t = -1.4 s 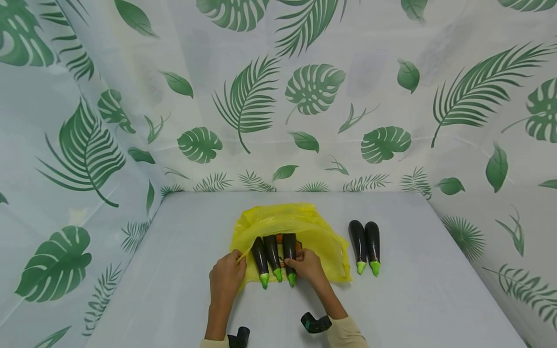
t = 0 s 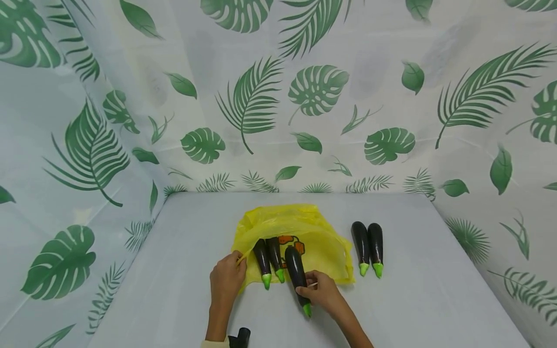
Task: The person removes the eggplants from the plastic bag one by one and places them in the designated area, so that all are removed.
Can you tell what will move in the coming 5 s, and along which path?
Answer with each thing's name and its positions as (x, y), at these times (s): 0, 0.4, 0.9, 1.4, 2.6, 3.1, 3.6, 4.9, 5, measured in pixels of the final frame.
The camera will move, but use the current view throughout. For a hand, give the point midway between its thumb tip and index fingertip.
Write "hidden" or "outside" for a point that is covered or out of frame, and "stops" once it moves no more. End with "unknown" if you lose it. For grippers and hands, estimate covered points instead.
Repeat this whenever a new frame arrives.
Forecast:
dark purple eggplant with green stem: (298, 277) (302, 279) (308, 270) (321, 259) (374, 240) (390, 242) (396, 250) (391, 250) (391, 251)
right hand: (310, 282) (314, 284) (319, 276) (331, 265) (385, 246) (401, 247) (406, 255) (402, 253) (402, 253)

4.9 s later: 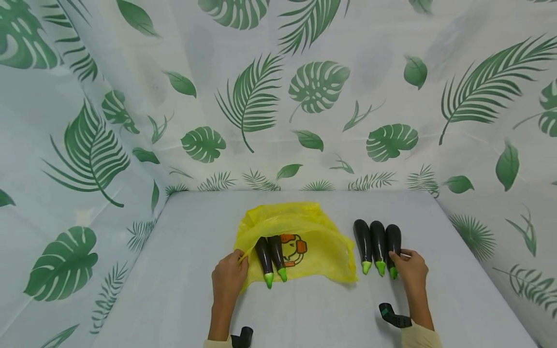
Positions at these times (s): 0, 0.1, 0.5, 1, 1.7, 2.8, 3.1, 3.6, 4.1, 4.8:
right hand: (405, 251) (405, 251) (405, 253) (405, 255) (405, 255) (407, 240) (399, 234) (347, 245) (309, 269) (299, 262)

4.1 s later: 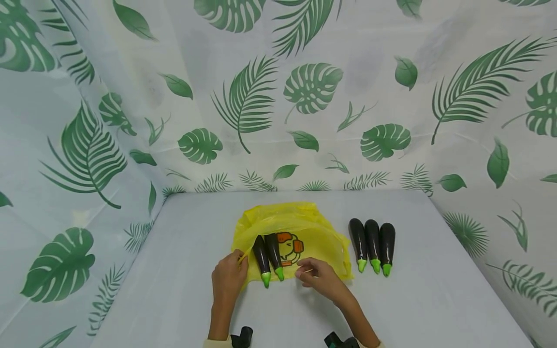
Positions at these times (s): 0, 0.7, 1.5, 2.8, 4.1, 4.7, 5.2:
dark purple eggplant with green stem: (274, 254) (274, 254) (274, 255) (276, 257) (285, 275) (292, 268) (310, 250)
right hand: (305, 267) (296, 261) (286, 259) (290, 259) (301, 285) (308, 279) (325, 265)

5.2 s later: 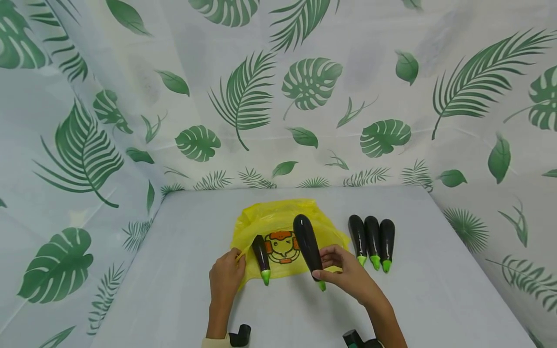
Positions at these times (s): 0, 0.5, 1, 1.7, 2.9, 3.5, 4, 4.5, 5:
dark purple eggplant with green stem: (309, 248) (343, 234) (377, 227) (403, 237) (401, 246) stops
right hand: (325, 263) (353, 246) (384, 239) (411, 247) (411, 254) (409, 253) (409, 254) (410, 254) (420, 238)

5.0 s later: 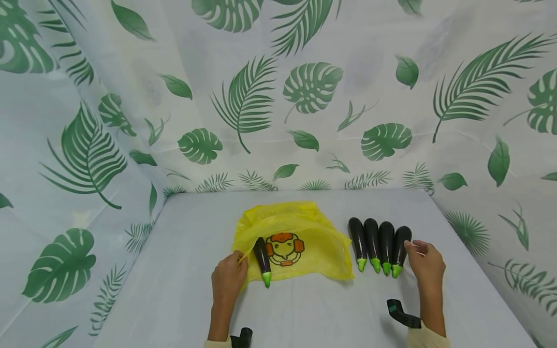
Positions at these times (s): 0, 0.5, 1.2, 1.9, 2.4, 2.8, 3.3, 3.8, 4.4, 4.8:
dark purple eggplant with green stem: (262, 259) (262, 259) (262, 259) (262, 259) (262, 260) (262, 260) (262, 260) (266, 260) (273, 261) (278, 266)
right hand: (421, 241) (378, 216) (298, 252) (285, 262) (277, 266) (274, 267) (274, 265) (279, 264) (288, 268) (294, 273)

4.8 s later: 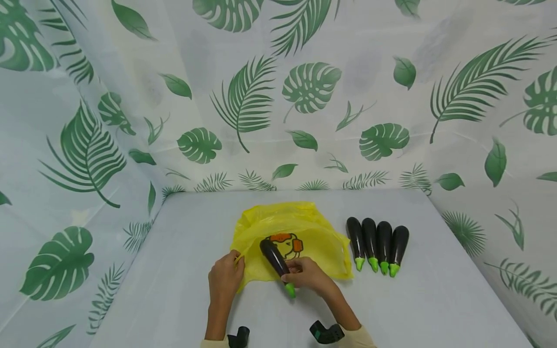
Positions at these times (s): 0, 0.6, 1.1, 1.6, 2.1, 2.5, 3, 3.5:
dark purple eggplant with green stem: (277, 265) (288, 268) (319, 239) (371, 222) (397, 233) (412, 242) (415, 252) (414, 251)
right hand: (292, 272) (306, 277) (335, 250) (382, 235) (404, 244) (418, 250) (423, 261) (422, 260)

